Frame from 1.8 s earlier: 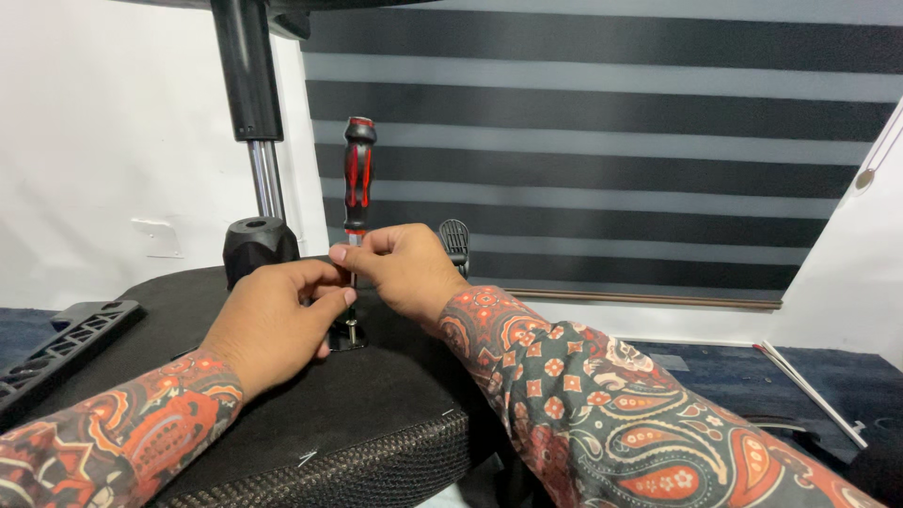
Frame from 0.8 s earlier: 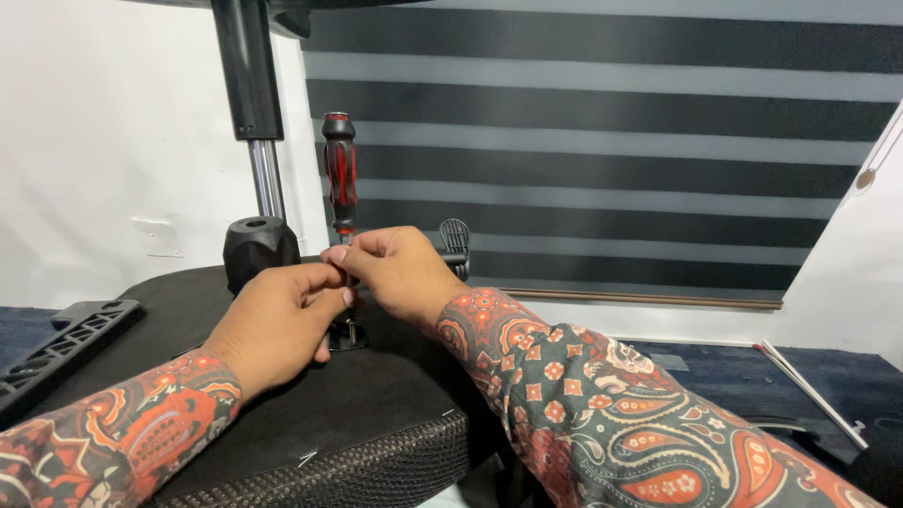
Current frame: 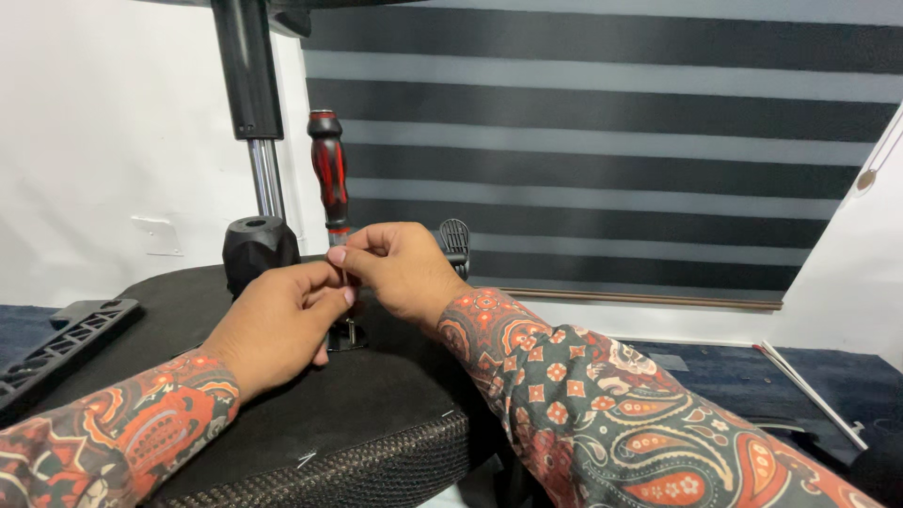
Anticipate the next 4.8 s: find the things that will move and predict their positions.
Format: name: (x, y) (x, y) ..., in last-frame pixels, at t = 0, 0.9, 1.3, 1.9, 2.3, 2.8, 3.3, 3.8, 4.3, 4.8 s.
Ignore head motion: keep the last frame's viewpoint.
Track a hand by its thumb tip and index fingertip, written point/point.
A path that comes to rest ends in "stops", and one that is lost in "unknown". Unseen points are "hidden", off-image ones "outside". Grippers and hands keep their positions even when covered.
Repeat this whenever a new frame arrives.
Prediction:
red and black screwdriver: (336, 214) (393, 213) (365, 242) (351, 276) (351, 278) (352, 281) (350, 277) (362, 257) stops
left hand: (359, 291)/(359, 305) (363, 325)/(353, 317) (360, 334)/(345, 318) (352, 337)/(349, 299) (352, 337)/(346, 313) (351, 335)/(342, 318) (353, 333)/(350, 313) (357, 334)/(350, 319) (362, 333)/(339, 333) (367, 331)/(337, 334)
right hand: (331, 253)/(335, 270) (386, 228)/(372, 241) (372, 270)/(379, 285) (346, 319)/(368, 317) (342, 324)/(373, 320) (344, 323)/(377, 323) (349, 321)/(363, 318) (356, 283)/(368, 293) (356, 284)/(373, 294) (358, 276)/(371, 289)

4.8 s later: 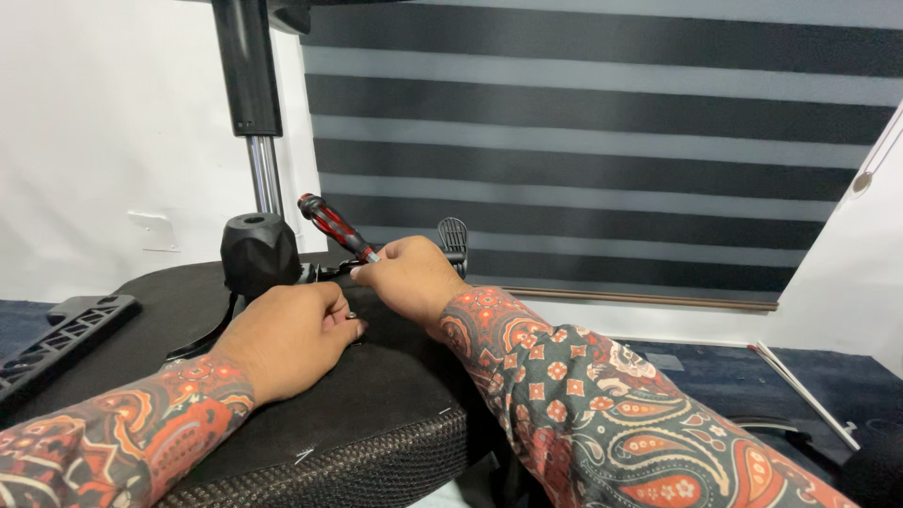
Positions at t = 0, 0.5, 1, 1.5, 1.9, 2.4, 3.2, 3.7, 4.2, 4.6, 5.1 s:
red and black screwdriver: (363, 250) (364, 250) (368, 246) (372, 208) (375, 223) (286, 223) (454, 220) (490, 227) (494, 238) (489, 234) (498, 232)
brass-colored screw: (350, 317) (346, 304) (323, 323) (334, 324) (324, 322) stops
left hand: (366, 328)/(336, 330) (362, 313)/(341, 311) (312, 335)/(327, 322) (335, 309)/(335, 301) (308, 261)/(309, 255) (218, 242)/(226, 262) (301, 347)/(307, 314) (335, 344)/(334, 322) (486, 336)/(496, 333) (494, 340)/(498, 331) (497, 347)/(498, 346)
right hand: (357, 272)/(370, 286) (357, 270)/(370, 283) (360, 270)/(373, 281) (372, 202)/(370, 241) (367, 206)/(367, 220) (255, 219)/(265, 212) (435, 200)/(446, 201) (477, 196)/(474, 187) (489, 208)/(475, 207) (482, 120)/(476, 148) (522, 104)/(490, 135)

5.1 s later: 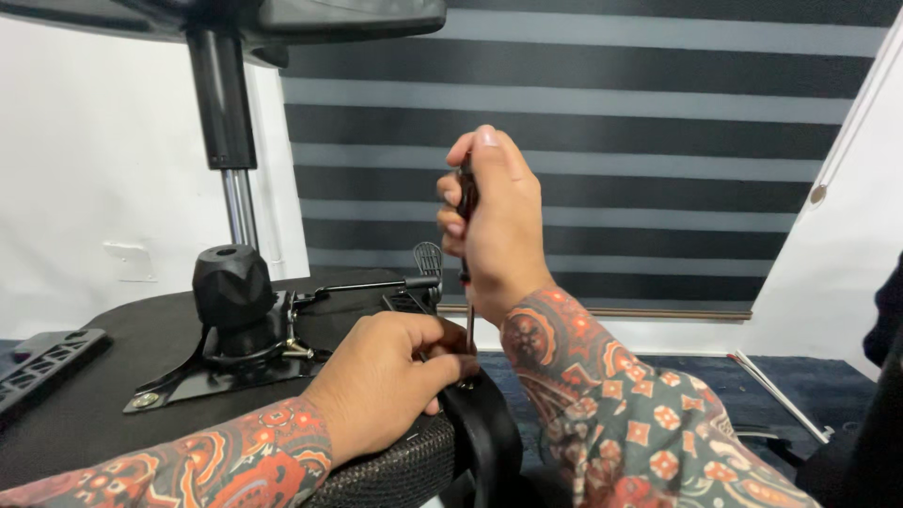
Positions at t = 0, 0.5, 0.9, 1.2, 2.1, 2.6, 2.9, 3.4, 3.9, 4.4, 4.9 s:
red and black screwdriver: (467, 254) (472, 331) (503, 268) (499, 268) (475, 274) (471, 276) (481, 300) (482, 269) (489, 265) (480, 283) (470, 270)
left hand: (470, 366)/(472, 366) (465, 362)/(480, 344) (464, 371)/(480, 365) (460, 362)/(479, 356) (456, 369)/(473, 358) (457, 374)/(477, 353) (460, 373)/(471, 361) (444, 384)/(467, 364) (435, 404)/(454, 367) (430, 412)/(463, 390) (429, 409)/(461, 386)
right hand: (484, 134)/(455, 163) (493, 132)/(466, 160) (554, 148)/(520, 171) (541, 145)/(513, 174) (503, 121)/(477, 169) (492, 135)/(471, 174) (517, 137)/(486, 178) (507, 143)/(486, 179) (517, 129)/(488, 166) (496, 132)/(475, 179) (492, 136)/(465, 177)

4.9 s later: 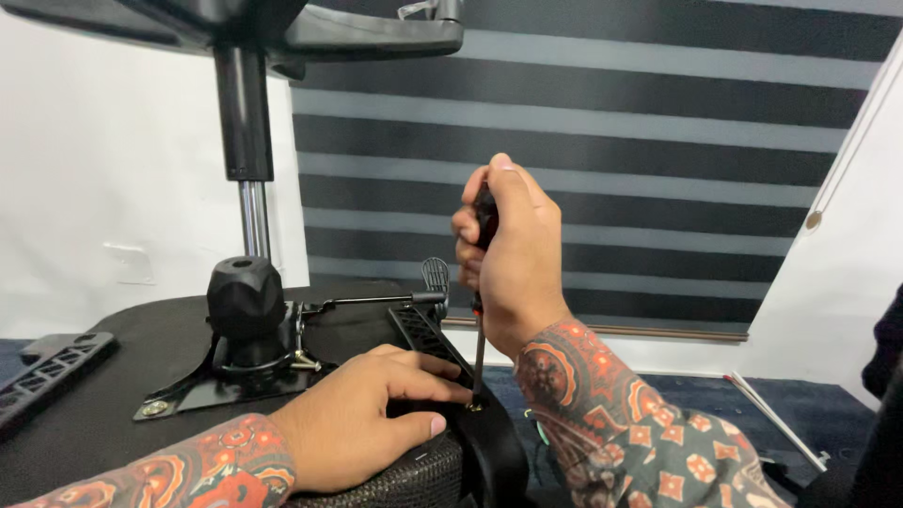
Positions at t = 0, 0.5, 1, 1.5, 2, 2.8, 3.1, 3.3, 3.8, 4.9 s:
red and black screwdriver: (480, 289) (484, 281) (482, 265) (373, 292) (352, 313) (357, 325) (364, 334) (364, 339) (363, 343) (319, 324)
left hand: (434, 426)/(466, 403) (434, 418)/(455, 379) (421, 405)/(429, 370) (280, 354)/(280, 350) (153, 299)/(156, 314) (212, 350)/(211, 358) (209, 352)/(211, 358) (209, 352)/(197, 366) (216, 372)/(201, 369) (184, 273)/(187, 315)
right hand: (505, 160)/(478, 199) (502, 149)/(475, 189) (508, 126)/(484, 170) (419, 160)/(387, 192) (340, 227)/(366, 216) (346, 255)/(382, 237) (361, 279)/(400, 260) (361, 284)/(400, 268) (352, 285)/(390, 267) (327, 228)/(348, 235)

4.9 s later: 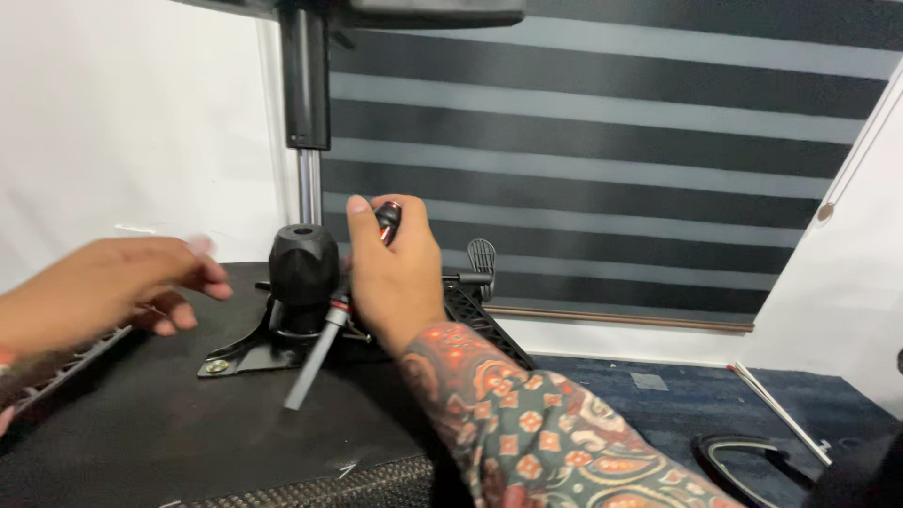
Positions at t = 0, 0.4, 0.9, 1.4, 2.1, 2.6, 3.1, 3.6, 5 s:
red and black screwdriver: (343, 298) (163, 242) (120, 250) (82, 246) (71, 255) (79, 252) (74, 259) (77, 259) (101, 259)
left hand: (210, 245)/(213, 286) (90, 242)/(147, 286) (102, 267)/(141, 284) (86, 297)/(115, 285) (93, 308)/(88, 305) (79, 312)/(108, 303) (61, 316)/(65, 322) (71, 320)/(74, 321) (97, 324)/(107, 328)
right hand: (353, 202)/(371, 210) (158, 151)/(218, 142) (79, 171)/(146, 146) (36, 166)/(86, 115) (25, 152)/(71, 133) (18, 215)/(90, 196) (17, 276)/(72, 277) (50, 289)/(78, 302) (95, 301)/(106, 300)

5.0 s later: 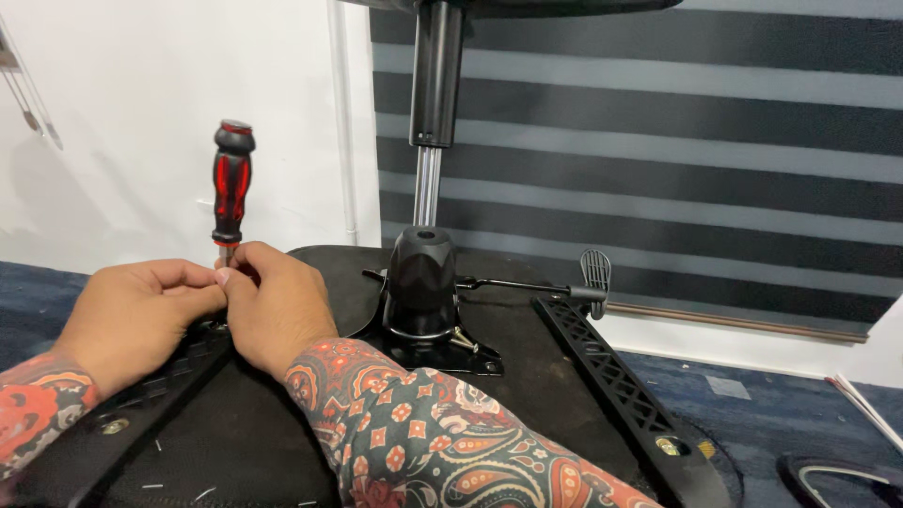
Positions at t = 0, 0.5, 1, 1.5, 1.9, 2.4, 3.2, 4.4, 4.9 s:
red and black screwdriver: (227, 233) (230, 233) (223, 233) (201, 232) (222, 233) (227, 234) (214, 232) (281, 258) (281, 244)
left hand: (218, 292)/(224, 296) (218, 291)/(227, 292) (216, 293)/(220, 295) (198, 297)/(203, 294) (213, 298)/(212, 297) (214, 296)/(211, 298) (214, 294)/(226, 290) (231, 312)/(208, 324) (221, 320)/(218, 322)
right hand: (224, 272)/(230, 271) (217, 272)/(235, 276) (215, 268)/(223, 273) (196, 272)/(206, 275) (207, 273)/(216, 279) (207, 275)/(215, 281) (202, 269)/(211, 275) (261, 257)/(266, 262) (255, 257)/(258, 272)

